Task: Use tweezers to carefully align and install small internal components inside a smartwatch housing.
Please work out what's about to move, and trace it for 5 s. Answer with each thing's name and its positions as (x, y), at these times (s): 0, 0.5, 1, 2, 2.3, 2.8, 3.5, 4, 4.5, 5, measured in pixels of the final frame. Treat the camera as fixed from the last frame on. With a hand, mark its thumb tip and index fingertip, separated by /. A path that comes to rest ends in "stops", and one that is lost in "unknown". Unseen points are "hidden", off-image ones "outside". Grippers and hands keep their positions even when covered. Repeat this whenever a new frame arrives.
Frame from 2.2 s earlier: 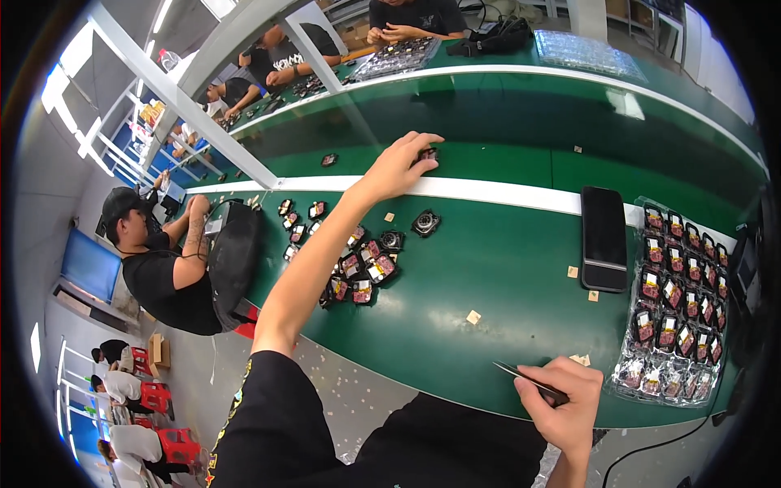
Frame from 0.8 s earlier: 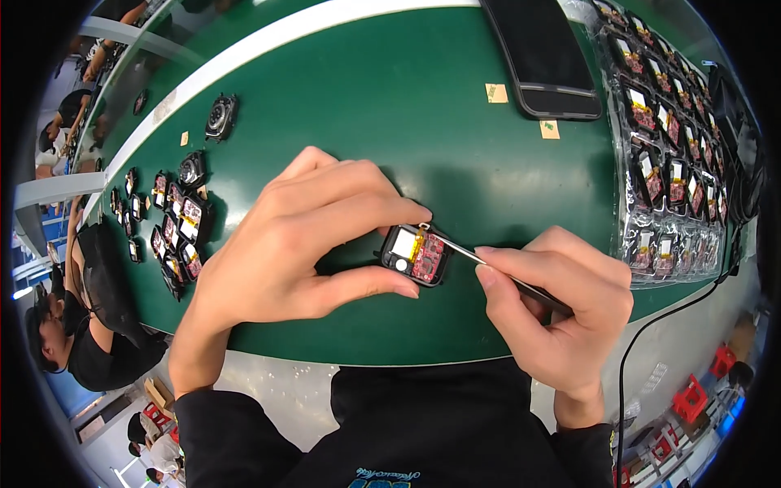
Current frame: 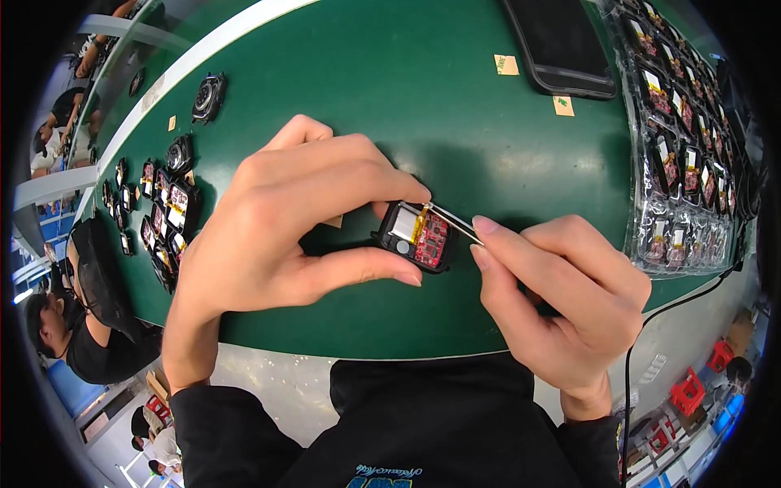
metal tweezers: (470, 234) (469, 241) (465, 248) (442, 337) (472, 324) (467, 321) (517, 289) (501, 258) (496, 245) (478, 240)
black smartwatch housing: (416, 235) (407, 247) (404, 254) (641, 239) (659, 239) stops
black smartwatch housing: (135, 83) (135, 83) (135, 83) (135, 83) (135, 83) (271, 38) (401, 158) (420, 242) (424, 237) (421, 236)
left hand: (400, 290)/(410, 196) (385, 308)/(403, 205) (385, 309)/(401, 218) (600, 244)/(655, 207) (348, 20)/outside (279, 67)/(291, 12) (382, 208)/(389, 124) (398, 291)/(425, 201) (407, 299)/(423, 196) (402, 297)/(416, 196)
right hand: (496, 251)/(485, 222) (496, 256)/(484, 233) (493, 260)/(479, 237) (439, 355)/(429, 341) (461, 331)/(452, 318) (460, 328)/(453, 313) (499, 283)/(500, 257) (502, 258)/(495, 236) (508, 254)/(501, 226) (498, 257)/(489, 225)

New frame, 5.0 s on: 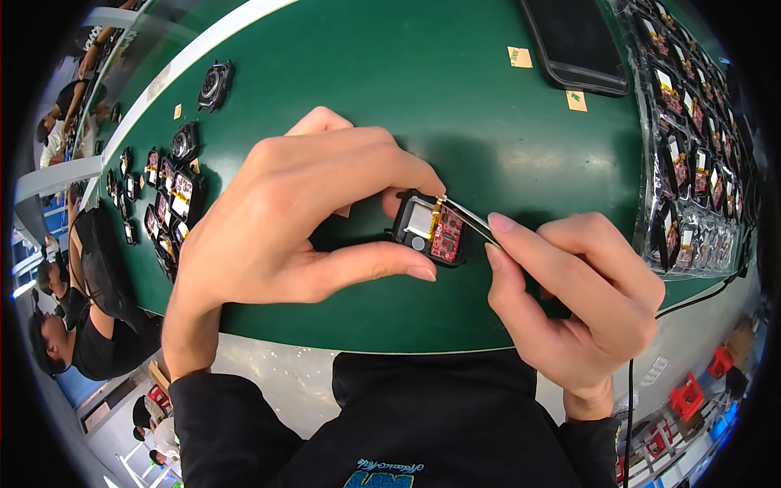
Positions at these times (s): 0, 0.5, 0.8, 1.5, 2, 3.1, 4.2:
metal tweezers: (488, 234) (480, 237) (474, 239) (453, 309) (443, 333) (475, 315) (494, 252)
black smartwatch housing: (431, 228) (420, 242) (421, 244) (440, 232) (697, 253) (696, 246) (696, 246)
black smartwatch housing: (215, 85) (215, 85) (215, 85) (215, 85) (215, 85) (321, 130) (422, 246)
left hand: (409, 290)/(425, 187) (390, 305)/(410, 200) (396, 306)/(413, 207) (387, 273)/(411, 186) (659, 261)/(692, 223) (303, 103)/(326, 73) (404, 301)/(423, 199)
right hand: (507, 252)/(500, 219) (510, 254)/(498, 229) (506, 255)/(493, 231) (478, 321)/(476, 310) (451, 348)/(448, 336) (476, 319)/(469, 301) (502, 257)/(493, 236)

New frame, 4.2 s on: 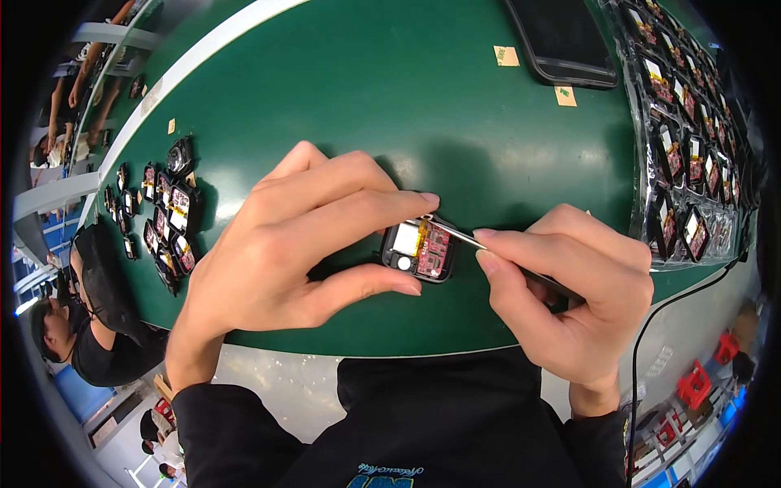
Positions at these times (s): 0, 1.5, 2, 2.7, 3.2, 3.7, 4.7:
metal tweezers: (491, 251) (471, 250) (471, 251) (462, 251) (472, 276) (437, 333) (451, 322)
black smartwatch housing: (419, 249) (406, 258) (405, 256) (403, 260) (410, 243) (672, 218) (730, 234)
left hand: (403, 304)/(418, 202) (399, 326)/(402, 217) (395, 320)/(394, 216) (393, 319)/(395, 221) (391, 292)/(408, 200) (627, 251)/(674, 170) (253, 2)/outside
right hand: (498, 256)/(488, 235) (500, 259)/(485, 235) (500, 261)/(486, 238) (495, 263)/(480, 242) (505, 288)/(501, 274) (451, 341)/(453, 329) (453, 328)/(442, 315)

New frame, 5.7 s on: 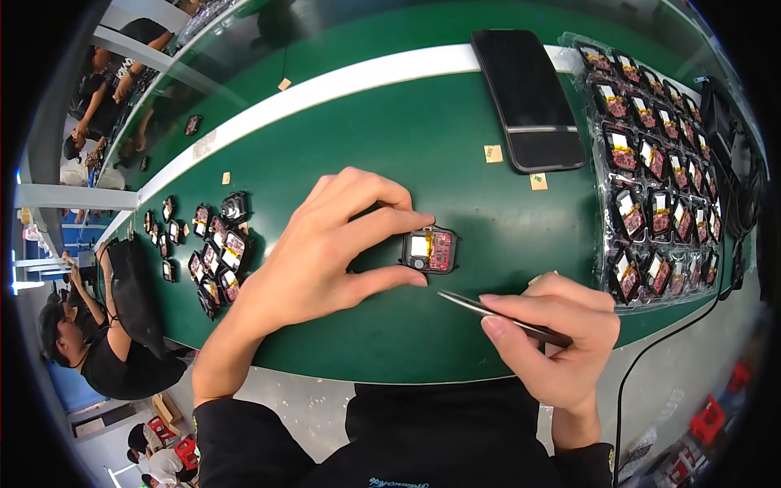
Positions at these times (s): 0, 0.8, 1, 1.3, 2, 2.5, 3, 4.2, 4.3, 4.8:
metal tweezers: (503, 318) (500, 299) (480, 286) (473, 282) (472, 295) (478, 303) (470, 300) (471, 315) (470, 317) (433, 358)
black smartwatch housing: (430, 250) (434, 285) (434, 282) (433, 284) (425, 294) (424, 299) (424, 300) (422, 292) (423, 290) (486, 224)
left hand: (405, 288)/(425, 214) (418, 325)/(436, 254) (420, 323)/(430, 254) (415, 319)/(425, 254) (410, 337)/(422, 264) (412, 335)/(417, 277) (413, 336)/(417, 274) (402, 332)/(418, 268) (401, 326)/(420, 265) (459, 258)/(474, 180)
right hand: (489, 316)/(489, 296) (495, 297)/(488, 279) (497, 298)/(490, 275) (491, 300)/(485, 276) (490, 304)/(481, 288) (489, 307)/(478, 290) (490, 308)/(478, 293) (497, 326)/(493, 312) (493, 329)/(490, 317) (441, 362)/(447, 356)

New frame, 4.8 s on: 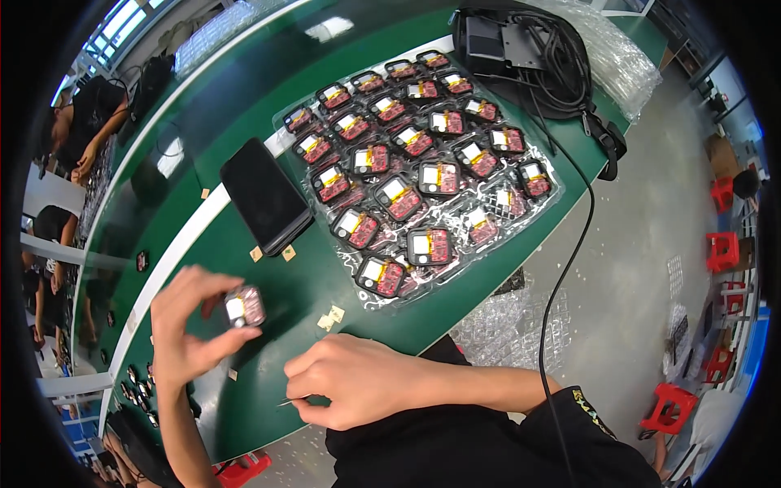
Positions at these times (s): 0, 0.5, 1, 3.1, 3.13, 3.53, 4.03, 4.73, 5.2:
metal tweezers: (299, 400) (300, 392) (309, 388) (296, 342) (296, 343) (299, 348) (300, 351) (309, 352) (310, 352)
black smartwatch housing: (244, 307) (506, 204) stops
black smartwatch housing: (143, 260) (143, 260) (153, 244) (271, 356) (271, 356) (267, 363) stops
left hand: (266, 330)/(242, 280) (458, 215)/(487, 175) (165, 245)/(154, 232) (282, 386)/(264, 335) (281, 386)/(264, 335) (273, 392)/(265, 343) stops
right hand: (305, 401)/(312, 395) (304, 402)/(300, 396) (309, 394)/(303, 388) (318, 345)/(292, 334) (318, 345)/(291, 334) (319, 348)/(298, 341) stops

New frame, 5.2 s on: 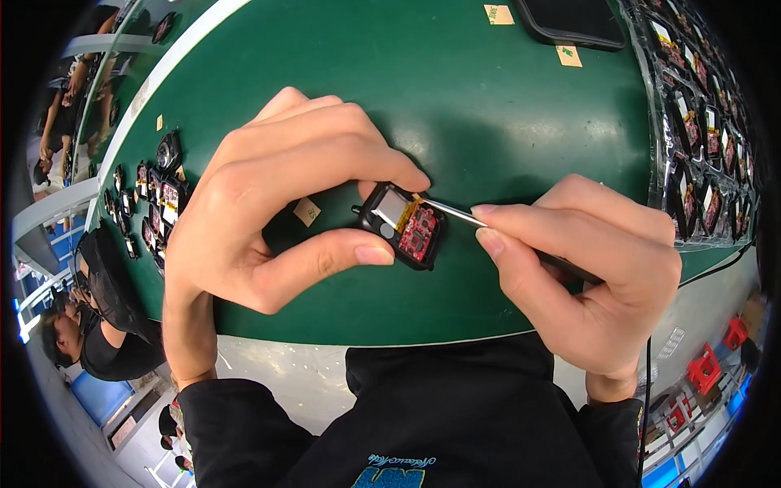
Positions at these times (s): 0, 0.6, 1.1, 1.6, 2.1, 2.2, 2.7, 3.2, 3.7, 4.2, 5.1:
metal tweezers: (504, 236) (512, 239) (474, 225) (460, 232) (436, 312) (434, 320) (423, 301) (450, 297) (491, 283) (525, 281) (524, 227)
black smartwatch housing: (402, 226) (403, 230) (404, 232) (397, 232) (393, 180) (384, 157) (727, 213) stops
black smartwatch housing: (164, 27) (164, 27) (164, 27) (164, 27) (164, 27) (164, 27) (164, 27) outside (353, 30) (394, 114) (418, 210)
left hand: (386, 288)/(387, 179) (391, 295)/(395, 185) (390, 290)/(395, 191) (384, 286)/(390, 189) (356, 214)/(378, 137) (354, 203)/(369, 110) (701, 196)/(728, 190) outside (336, 74)/(371, 12) (407, 184)/(379, 61) (402, 268)/(409, 158)

